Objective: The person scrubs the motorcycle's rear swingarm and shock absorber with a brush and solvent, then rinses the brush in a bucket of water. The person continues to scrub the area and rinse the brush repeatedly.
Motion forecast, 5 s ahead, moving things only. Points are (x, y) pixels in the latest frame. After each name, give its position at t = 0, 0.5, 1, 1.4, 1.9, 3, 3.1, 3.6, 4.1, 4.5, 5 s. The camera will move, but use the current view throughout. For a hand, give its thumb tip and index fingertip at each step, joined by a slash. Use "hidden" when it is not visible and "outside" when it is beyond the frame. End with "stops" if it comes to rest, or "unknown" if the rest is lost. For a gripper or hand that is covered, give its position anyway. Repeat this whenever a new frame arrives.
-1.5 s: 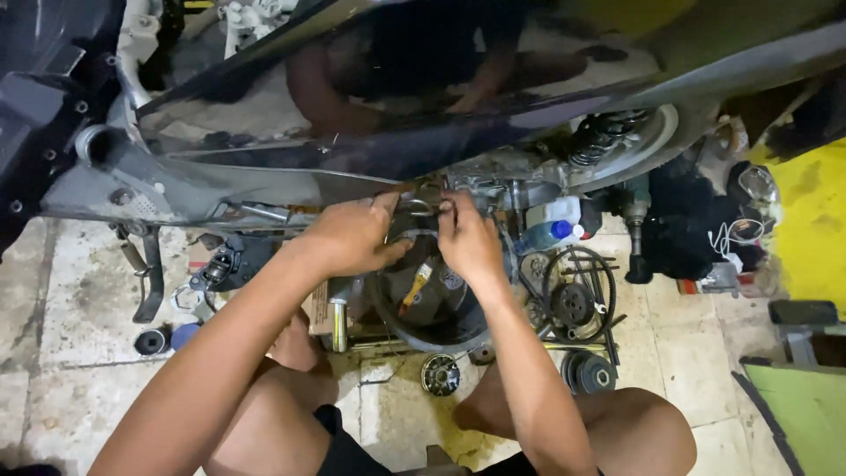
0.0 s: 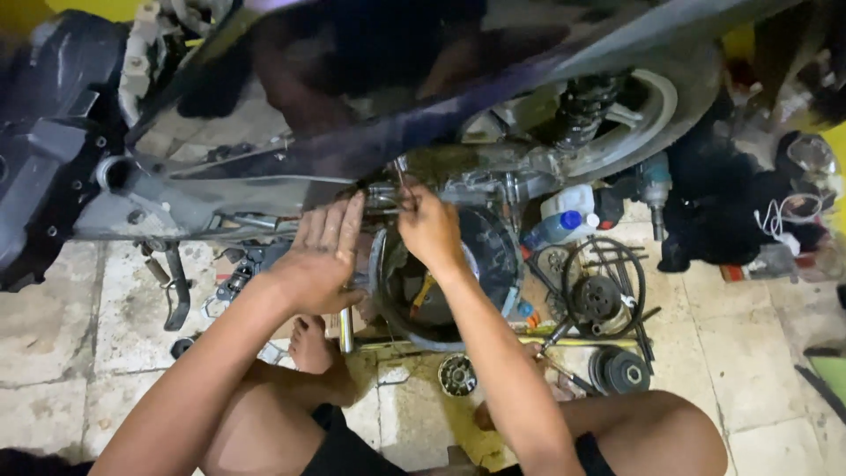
thin reddish-brown stick tool: (400, 181) (391, 181) (391, 177) (390, 182) (387, 176) (413, 171) (401, 179) (406, 164) (393, 170) (406, 169) (399, 171)
right hand: (401, 208)/(398, 196) (394, 203)/(389, 187) (395, 201)/(385, 170) (400, 205)/(391, 179) (392, 201)/(381, 174) (411, 160)/(414, 175) (407, 173)/(414, 186) (411, 168)/(420, 178) (399, 180)/(406, 188) (419, 190)/(427, 192) (402, 195)/(401, 197)

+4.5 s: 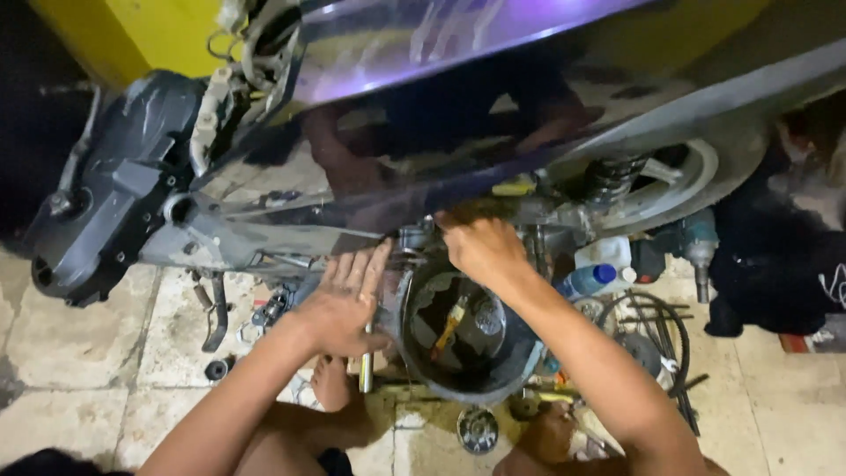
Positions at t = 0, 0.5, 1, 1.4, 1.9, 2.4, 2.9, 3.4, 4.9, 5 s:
thin reddish-brown stick tool: (439, 223) (433, 224) (415, 222) (415, 215) (416, 227) (409, 211) (414, 213) (419, 232) (530, 336) (530, 333)
left hand: (389, 359)/(383, 253) (388, 354)/(382, 251) (393, 351)/(380, 244) (396, 344)/(379, 247) (401, 346)/(382, 243) (402, 347)/(383, 246) (404, 347)/(386, 245) (416, 360)/(388, 246) (547, 348)/(542, 340) (546, 346)/(541, 339)
right hand: (450, 244)/(458, 247) (433, 247)/(433, 248) (418, 260)/(418, 230) (415, 246)/(412, 231) (423, 261)/(419, 242) (417, 253)/(409, 224) (418, 250)/(417, 229) (425, 262)/(423, 253) (537, 376)/(534, 362) (538, 373)/(537, 360)

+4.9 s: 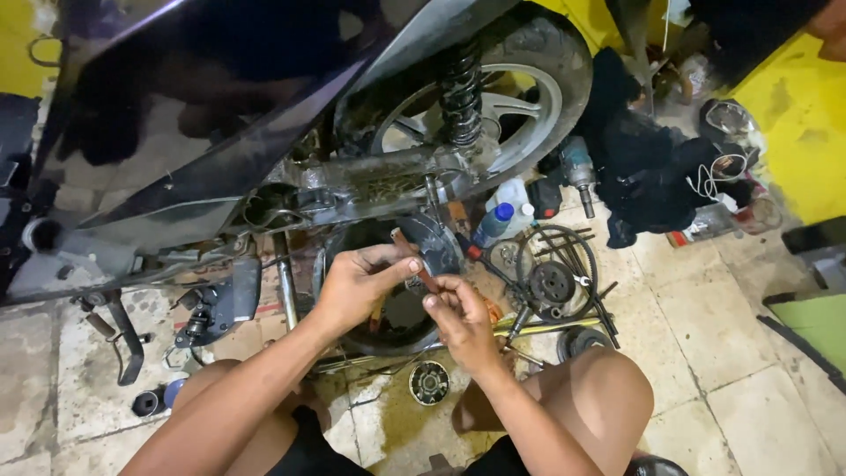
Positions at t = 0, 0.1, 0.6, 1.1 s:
thin reddish-brown stick tool: (414, 260) (414, 259) (421, 259) (445, 153)
left hand: (422, 262)/(420, 258) (422, 262)/(419, 259) (423, 259)/(422, 268) (374, 253)/(368, 243)
right hand: (431, 296)/(429, 286) (433, 294)/(432, 285) (435, 289)/(431, 279) (463, 165)/(480, 173)

